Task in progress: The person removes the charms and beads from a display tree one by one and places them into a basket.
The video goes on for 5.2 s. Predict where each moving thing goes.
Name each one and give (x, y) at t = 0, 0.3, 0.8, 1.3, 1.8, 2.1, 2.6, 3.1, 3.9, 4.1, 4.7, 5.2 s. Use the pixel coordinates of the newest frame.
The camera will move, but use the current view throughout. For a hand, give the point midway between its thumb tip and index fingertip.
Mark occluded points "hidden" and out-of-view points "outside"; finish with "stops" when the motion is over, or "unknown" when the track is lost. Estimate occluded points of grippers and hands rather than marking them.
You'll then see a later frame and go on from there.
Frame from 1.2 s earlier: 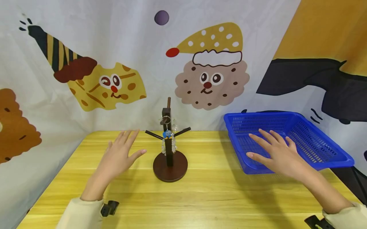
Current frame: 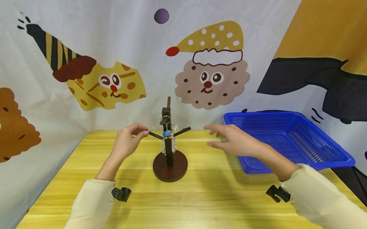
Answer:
blue charm keyring: (167, 130) (167, 130) (167, 130) (167, 130) (167, 130) (167, 130) (165, 132) (166, 134) (176, 135) (185, 133) (210, 128) (235, 133)
right hand: (207, 136) (195, 136) (178, 130) (172, 125) (171, 123) (171, 124) (169, 127) (170, 129) (180, 128) (188, 126) (216, 119) (241, 124)

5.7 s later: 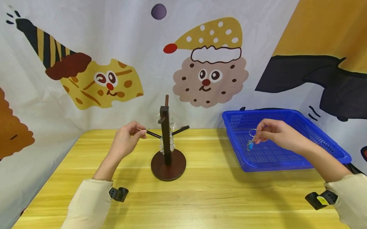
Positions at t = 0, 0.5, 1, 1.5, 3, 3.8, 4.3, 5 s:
blue charm keyring: (251, 141) (257, 156) (257, 160) (257, 160) hidden hidden hidden hidden
right hand: (258, 134) (265, 150) (263, 148) (253, 139) (202, 145) (183, 151) (174, 149) (174, 149)

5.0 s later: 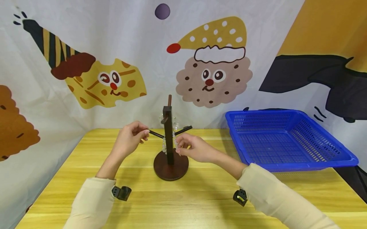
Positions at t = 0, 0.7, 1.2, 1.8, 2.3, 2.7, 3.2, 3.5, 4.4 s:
clear bead bracelet: (175, 143) (178, 143) (181, 142) (185, 139) (193, 137) (202, 136) (214, 135) (222, 137) (245, 141)
right hand: (177, 149) (179, 147) (183, 145) (188, 144) (197, 138) (206, 133) (220, 131) (227, 132) (253, 135)

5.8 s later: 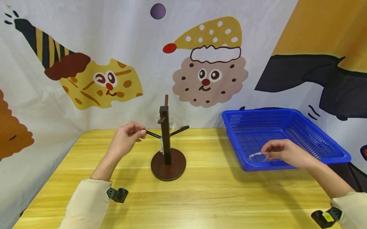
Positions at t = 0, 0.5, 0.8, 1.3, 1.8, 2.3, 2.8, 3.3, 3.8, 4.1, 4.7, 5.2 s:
left hand: (145, 131) (145, 131) (145, 131) (145, 131) (145, 131) (145, 130) (145, 130) (148, 127) (163, 123) (163, 122) (159, 121) (149, 112)
right hand: (266, 154) (268, 150) (265, 143) (250, 136) (228, 136) (206, 136) (193, 131) (190, 131) (190, 131) (190, 131) (191, 134) (188, 142)

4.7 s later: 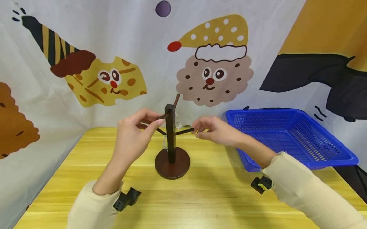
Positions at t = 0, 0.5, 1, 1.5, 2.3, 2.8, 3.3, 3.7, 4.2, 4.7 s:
clear bead bracelet: (178, 122) (178, 122) (178, 122) (178, 122) (178, 122) (178, 122) (178, 125) (181, 125) (184, 123) (191, 121)
left hand: (163, 120) (153, 111) (149, 102) stops
right hand: (195, 133) (192, 141) (180, 147) (178, 146) (184, 130) (180, 129) (179, 130) (182, 130) (185, 129) (193, 128)

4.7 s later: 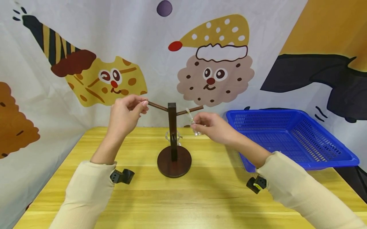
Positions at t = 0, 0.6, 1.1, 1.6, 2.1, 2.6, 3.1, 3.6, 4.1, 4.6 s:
clear bead bracelet: (193, 122) (201, 120) (204, 119) (209, 118) (212, 120) (217, 122) (230, 128) (247, 133) (267, 143) (274, 156)
right hand: (193, 128) (201, 127) (206, 125) (212, 122) (216, 120) (222, 120) (235, 124) (251, 129) (273, 138) (281, 150)

